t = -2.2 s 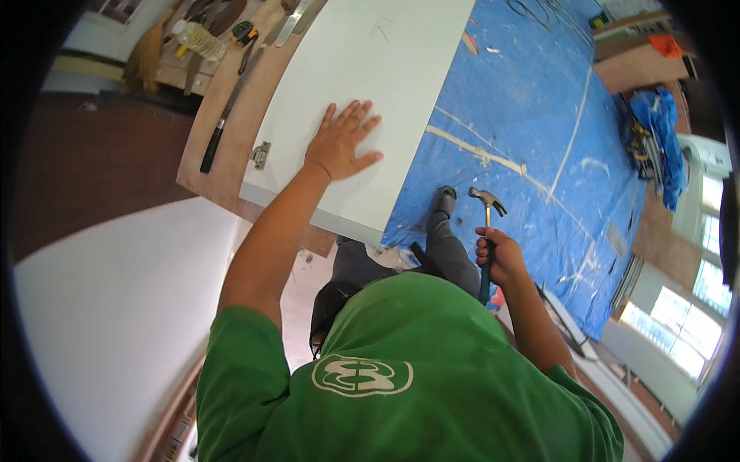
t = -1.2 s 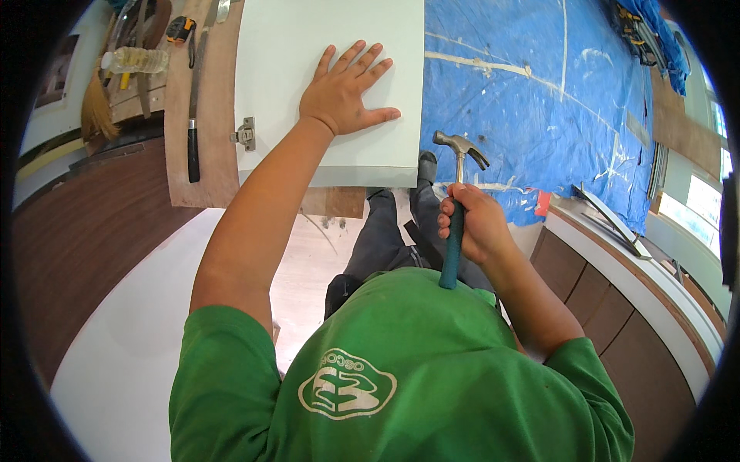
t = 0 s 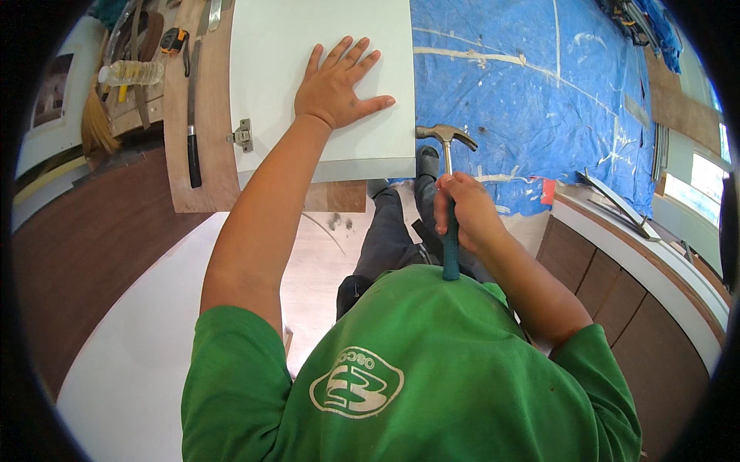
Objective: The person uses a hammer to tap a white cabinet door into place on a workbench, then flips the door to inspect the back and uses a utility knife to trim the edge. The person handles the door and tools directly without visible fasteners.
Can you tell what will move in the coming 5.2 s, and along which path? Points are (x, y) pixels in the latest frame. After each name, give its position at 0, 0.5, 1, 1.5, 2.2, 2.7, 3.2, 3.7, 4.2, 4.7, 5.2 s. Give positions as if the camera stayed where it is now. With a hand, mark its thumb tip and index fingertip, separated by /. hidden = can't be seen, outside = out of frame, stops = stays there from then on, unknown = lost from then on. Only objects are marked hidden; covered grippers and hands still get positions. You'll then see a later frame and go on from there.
claw hammer with teal handle: (450, 194) (449, 167) (450, 158) (450, 135) (454, 118) (453, 92) (452, 65) (449, 39) (503, 147) (532, 264) (554, 199)
white and wood-grain cabinet door: (323, 60) (322, 58) (321, 57) (321, 55) (321, 55) (320, 54) (320, 49) (320, 47) (318, 44) (321, 14) (306, 6)
right hand: (442, 177)/(439, 187) (441, 150)/(438, 161) (440, 147)/(436, 156) (441, 121)/(434, 133) (451, 105)/(440, 113) (449, 81)/(440, 89) (444, 54)/(439, 61) (442, 28)/(437, 33) (491, 131)/(492, 146) (524, 255)/(525, 266) (541, 192)/(541, 199)

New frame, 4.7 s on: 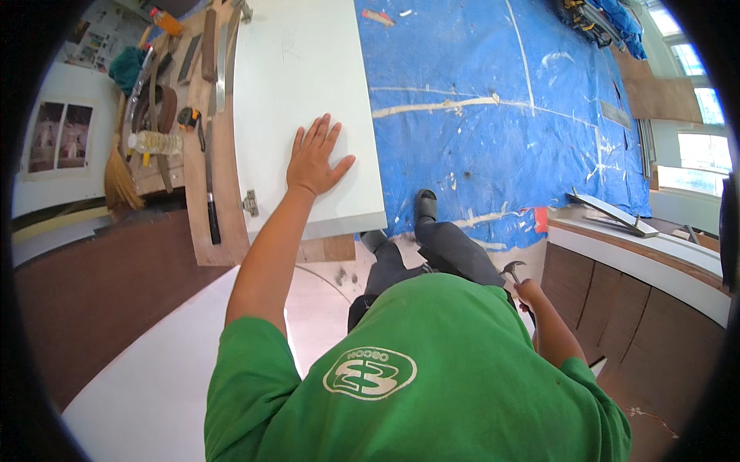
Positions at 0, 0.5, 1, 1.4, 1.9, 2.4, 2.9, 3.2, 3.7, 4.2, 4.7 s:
claw hammer with teal handle: (521, 289) (532, 226) (559, 198) (553, 181) (527, 107) outside outside outside outside stops
white and wood-grain cabinet door: (303, 98) (291, 88) (282, 90) (290, 85) (290, 74) (293, 69) (295, 82) (295, 82) (306, 86) (300, 91) (298, 100)
left hand: (350, 156)/(336, 124) (325, 145)/(296, 124) (357, 138)/(317, 109) (347, 84)/(324, 53) (350, 34)/(330, 13) (356, 31)/(336, 12) (364, 60)/(338, 72) (380, 107)/(382, 125) (351, 107)/(348, 107) (349, 121)/(348, 123) (348, 259)/(364, 269)
right hand: (514, 283)/(517, 292) (522, 221)/(524, 228) (550, 191)/(553, 200) (542, 185)/(544, 192) (525, 121)/(531, 124) outside outside outside outside outside (301, 1)/outside

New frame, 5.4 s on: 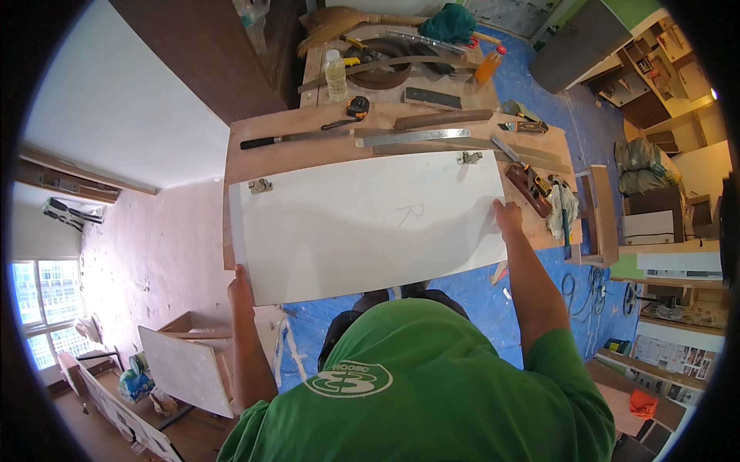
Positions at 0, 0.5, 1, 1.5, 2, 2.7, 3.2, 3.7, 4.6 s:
white and wood-grain cabinet door: (370, 225) (363, 227) (363, 217) (370, 259) (360, 257) (355, 260) (376, 264) (386, 266) (395, 277)
left hand: (238, 262)/(250, 280) (216, 274)/(229, 285) (167, 257)/(178, 241) (195, 258)/(218, 253) (205, 253)/(229, 247) (205, 253)/(229, 248) (207, 255)/(232, 252) (206, 257)/(227, 248) (202, 270)/(217, 278)
right hand: (494, 202)/(506, 205) (507, 197)/(506, 208) (575, 190)/(562, 179) (562, 212)/(546, 222) (559, 215)/(544, 225) (557, 215)/(542, 222) (551, 223)/(536, 229) (544, 222)/(533, 230) (548, 252)/(538, 262)

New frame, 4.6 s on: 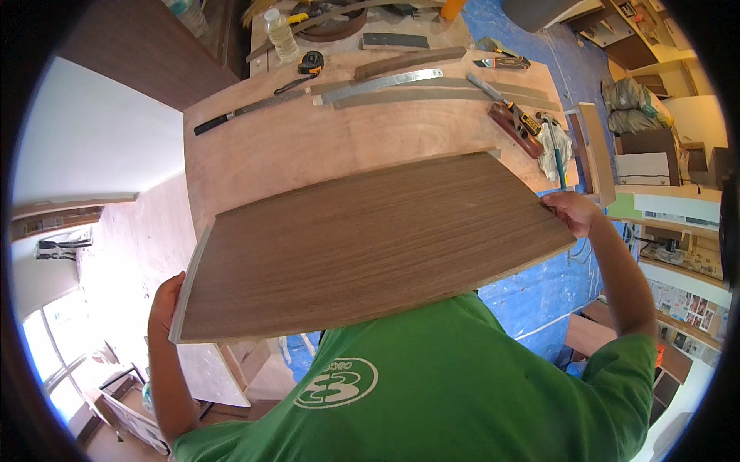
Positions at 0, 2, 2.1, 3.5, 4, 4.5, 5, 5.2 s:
white and wood-grain cabinet door: (370, 245) (348, 210) (348, 210) (352, 198) (349, 203) (350, 198) (353, 195) (356, 193)
left hand: (179, 273)/(196, 277) (214, 236)/(208, 241) (213, 234)/(208, 240) (210, 246)/(208, 249) (214, 248)/(212, 252) (242, 208)/(226, 191) (227, 235)/(214, 227) (220, 240)/(210, 235)
right hand: (544, 195)/(534, 207) (490, 191)/(495, 191) (491, 191)/(496, 190) (481, 179)/(482, 186) (480, 181)/(485, 186) (485, 190)/(493, 185) (486, 207)/(491, 207) (486, 205)/(492, 206)

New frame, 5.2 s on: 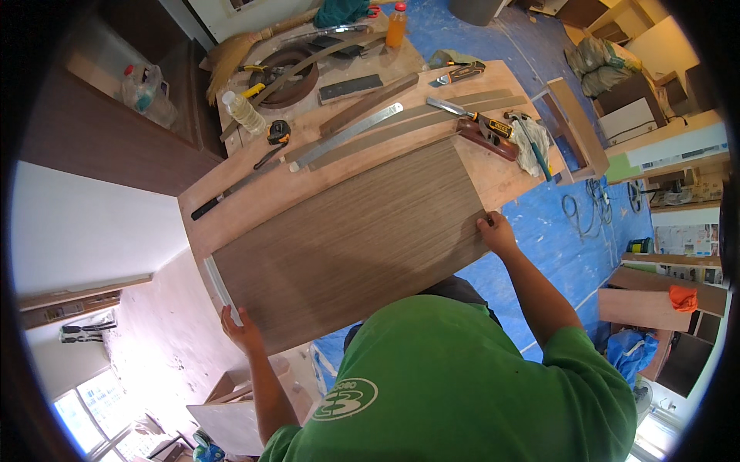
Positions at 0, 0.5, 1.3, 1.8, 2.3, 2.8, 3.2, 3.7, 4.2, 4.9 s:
white and wood-grain cabinet door: (353, 243) (352, 243) (360, 249) (359, 232) (352, 228) (322, 204) (333, 214) (335, 213) (338, 206) (377, 193)
left hand: (239, 309)/(229, 306) (232, 317)/(227, 320) (209, 319)/(218, 326) (174, 311)/(189, 307) (170, 318)/(181, 310) (131, 303)/(141, 289) (132, 300)/(139, 287) (140, 292)/(149, 282) (98, 322)/(97, 304) (401, 193)/(390, 161)
right hand: (478, 221)/(485, 219) (478, 218)/(483, 224) (493, 208)/(493, 209) (524, 172)/(506, 172) (530, 153)/(496, 164) (542, 94)/(507, 95) (546, 105)/(513, 93) (524, 101)/(501, 91) (526, 105)/(508, 98) (515, 115)/(485, 120)

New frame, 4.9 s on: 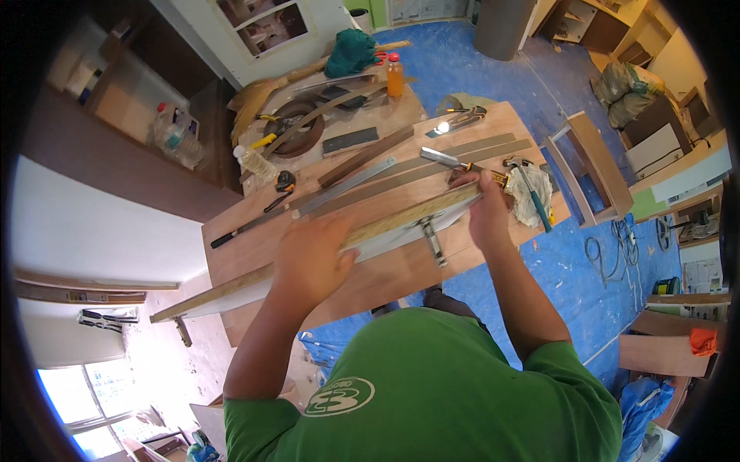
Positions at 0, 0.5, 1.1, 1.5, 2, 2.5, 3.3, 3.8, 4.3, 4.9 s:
white and wood-grain cabinet door: (335, 254) (353, 248) (354, 250) (331, 259) (328, 261) (331, 259) (351, 253) (357, 244) (371, 235) (389, 214)
black and yellow utility knife: (459, 120) (459, 120) (459, 120) (459, 120) (459, 120) (459, 120) (459, 120) (446, 127) (451, 125) (490, 163)
left hand: (353, 256)/(343, 228) (346, 259)/(335, 249) (347, 261)/(332, 250) (350, 258)/(332, 247) (353, 253)/(339, 245) (352, 255)/(337, 244) (348, 257)/(334, 247) (347, 259)/(332, 249) (371, 248)/(363, 232) (388, 226)/(390, 198)
right hand: (490, 171)/(459, 177) (498, 159)/(499, 168) (480, 193)/(487, 205) (483, 188)/(486, 196) (463, 186)/(469, 193) (467, 198)/(469, 205) (478, 186)/(480, 192) (457, 132)/(450, 124) (456, 129)/(449, 121) (491, 167)/(485, 173)

